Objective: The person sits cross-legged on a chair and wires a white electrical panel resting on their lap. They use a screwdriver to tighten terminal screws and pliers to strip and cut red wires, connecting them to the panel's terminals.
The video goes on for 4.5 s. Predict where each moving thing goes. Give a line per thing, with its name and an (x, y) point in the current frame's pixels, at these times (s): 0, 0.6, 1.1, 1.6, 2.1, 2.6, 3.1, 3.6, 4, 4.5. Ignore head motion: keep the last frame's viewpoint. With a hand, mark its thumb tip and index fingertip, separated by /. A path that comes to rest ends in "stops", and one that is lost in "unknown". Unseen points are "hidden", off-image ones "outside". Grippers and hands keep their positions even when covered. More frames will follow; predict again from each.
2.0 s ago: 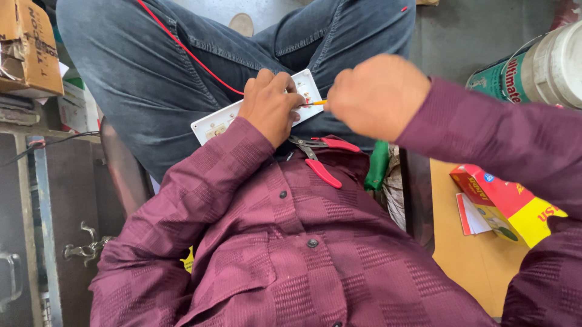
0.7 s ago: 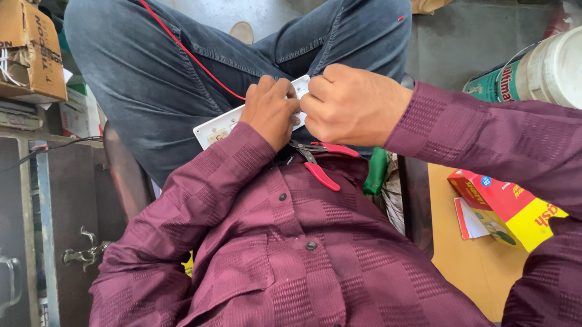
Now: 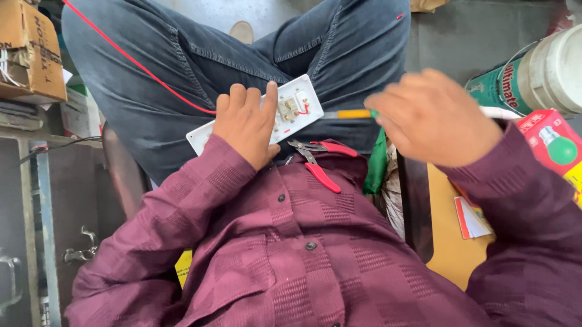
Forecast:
green and yellow screwdriver: (362, 114) (308, 133) (309, 134) (311, 151) stops
red-handled pliers: (318, 158) (318, 158) (318, 158) (320, 172) (330, 133) (323, 133) (311, 136) (314, 129) (304, 128) (307, 132)
white electrical switch panel: (256, 119) (274, 102) stops
long red wire: (136, 64) (140, 44) (131, 69) (144, 69) (150, 55) (155, 51) (168, 46) (146, 39) (165, 37) (158, 33)
left hand: (276, 147)/(271, 82) (232, 118)/(256, 76) (275, 146)/(293, 122) (270, 139)/(279, 124) (287, 126)/(290, 121) (286, 128)/(292, 123) (305, 128)/(283, 121) (261, 97)/(263, 87) (257, 106)/(292, 80) (261, 109)/(288, 103)
right hand: (386, 122)/(379, 109) (319, 129)/(319, 121) (315, 146)/(320, 133) (330, 200)/(314, 155) (332, 148)/(322, 108) (324, 148)/(312, 105) (311, 152)/(302, 123) (318, 148)/(306, 103) (314, 146)/(290, 103) (316, 149)/(299, 122)

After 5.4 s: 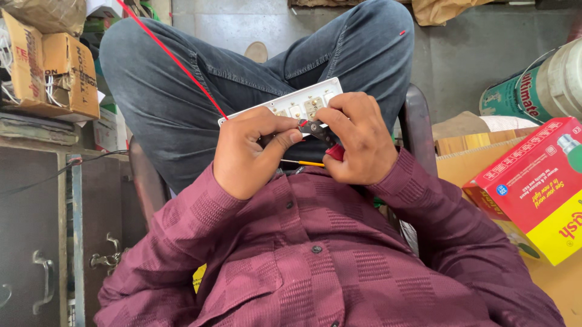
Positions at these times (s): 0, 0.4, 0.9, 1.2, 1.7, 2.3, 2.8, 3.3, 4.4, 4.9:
red-handled pliers: (329, 141) (323, 145) (345, 151) (317, 172) stops
long red wire: (176, 61) (180, 60) (176, 58) (185, 55) (199, 56) (192, 57) (187, 65) (173, 62) (171, 62) (189, 58)
short red wire piece: (301, 124) (301, 122) (290, 127) (283, 130) hidden hidden (316, 126) (309, 136) (311, 125) (305, 133)
left hand: (296, 136)/(297, 124) (293, 132)/(295, 124) (277, 127)/(280, 118) (277, 120)/(284, 117) (298, 136)/(301, 132) (293, 131)/(301, 123) (310, 145)/(304, 139) (303, 146)/(299, 139) (298, 142)/(293, 117) (299, 135)/(296, 128)
right hand: (329, 154)/(321, 116) (327, 161)/(316, 134) (334, 171)/(319, 136) (308, 167)/(303, 150) (301, 148)/(309, 143) (312, 137)/(312, 136) (309, 138)/(314, 131) (317, 132)/(320, 131) (317, 129)/(322, 123) (313, 135)/(315, 126)

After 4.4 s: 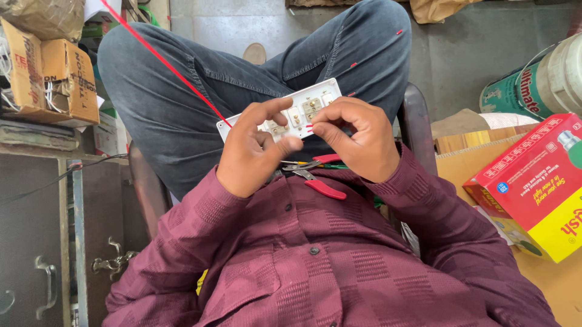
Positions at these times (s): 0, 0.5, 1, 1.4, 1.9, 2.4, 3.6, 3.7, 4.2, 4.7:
long red wire: (168, 65) (186, 61) (201, 60) (206, 61) (209, 61) (225, 61) (176, 74) (176, 73) (156, 75) (160, 74)
short red wire piece: (309, 125) (304, 134) (306, 136) (305, 149) (307, 151) hidden (288, 132) stops
left hand: (297, 143)/(291, 118) (297, 135)/(295, 129) (301, 143)/(297, 133) (299, 151)/(294, 144) (300, 152)/(286, 145) (298, 133)/(286, 125) (275, 138)/(281, 129) stops
right hand: (316, 129)/(320, 123) (311, 135)/(314, 126) (311, 137)/(314, 135) (307, 145)/(316, 136) (306, 143)/(317, 140) (308, 139)/(310, 128) (298, 135)/(294, 135) (299, 136)/(294, 136) stops

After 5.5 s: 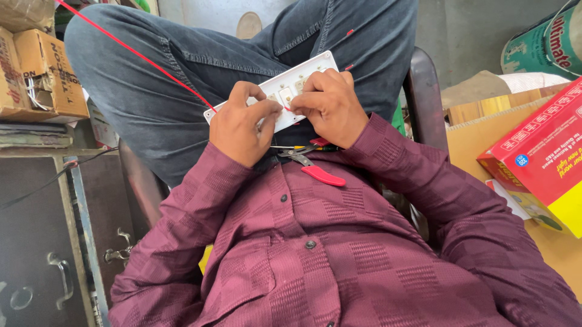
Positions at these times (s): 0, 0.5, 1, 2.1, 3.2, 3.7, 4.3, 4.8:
long red wire: (143, 57) (151, 58) (143, 56) (152, 60) (156, 65) (169, 72) (168, 74) (174, 72)
left hand: (275, 117)/(278, 110) (278, 116)/(278, 106) (281, 116)/(273, 111) (282, 117)/(274, 110) (289, 121)/(285, 111) (287, 116)/(285, 111) stops
right hand: (299, 110)/(294, 110) (296, 113)/(294, 109) (294, 118)/(293, 112) (293, 119)/(292, 114) (299, 112)/(293, 99) (295, 103)/(285, 88) (304, 107)/(302, 99) (304, 108)/(301, 100)

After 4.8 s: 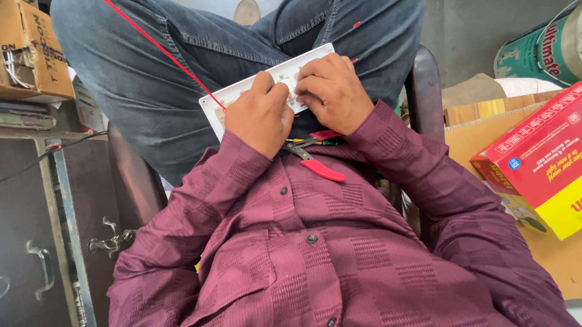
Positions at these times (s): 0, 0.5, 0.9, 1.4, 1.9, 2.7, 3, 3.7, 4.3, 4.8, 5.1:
right hand: (302, 101)/(300, 93) (301, 99)/(299, 91) (297, 98)/(300, 101) (309, 110)/(295, 99) (296, 98)/(301, 99) (297, 103)/(298, 96) (295, 104)/(295, 97) (295, 104)/(298, 100) (301, 104)/(297, 96) stops

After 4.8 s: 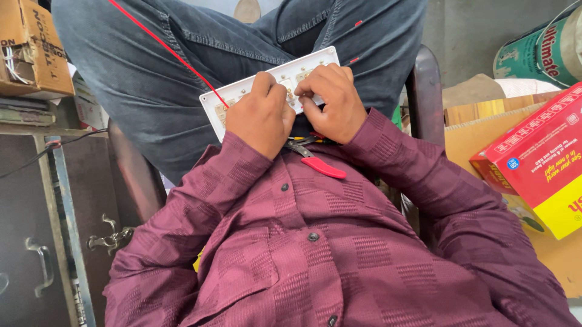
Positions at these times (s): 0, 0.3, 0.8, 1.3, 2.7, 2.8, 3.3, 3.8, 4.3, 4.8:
green and yellow screwdriver: (311, 140) (311, 140) (311, 140) (311, 140) (311, 140) (311, 140) (311, 140) (320, 145) (358, 121) (335, 86)
red-handled pliers: (312, 153) (312, 153) (312, 153) (312, 153) (312, 153) (312, 153) (327, 135) (327, 124) stops
long red wire: (174, 54) (173, 53) (168, 53) (164, 55) (159, 51) (168, 55) (154, 57) stops
left hand: (287, 106)/(279, 102) (288, 105)/(281, 100) (288, 104)/(284, 95) (287, 105)/(282, 98) (285, 106)/(284, 83) (286, 112)/(285, 90) (278, 143)/(274, 143) (272, 122)/(282, 110) (286, 94)/(287, 82) (291, 99)/(298, 88)
right hand: (306, 101)/(301, 95) (306, 101)/(301, 95) (293, 99)/(296, 92) (299, 99)/(294, 91) (328, 138)/(327, 131) (331, 147)/(325, 134) (341, 156)/(330, 136) (342, 158)/(327, 141) (383, 126)/(383, 113) (369, 89)/(362, 85)

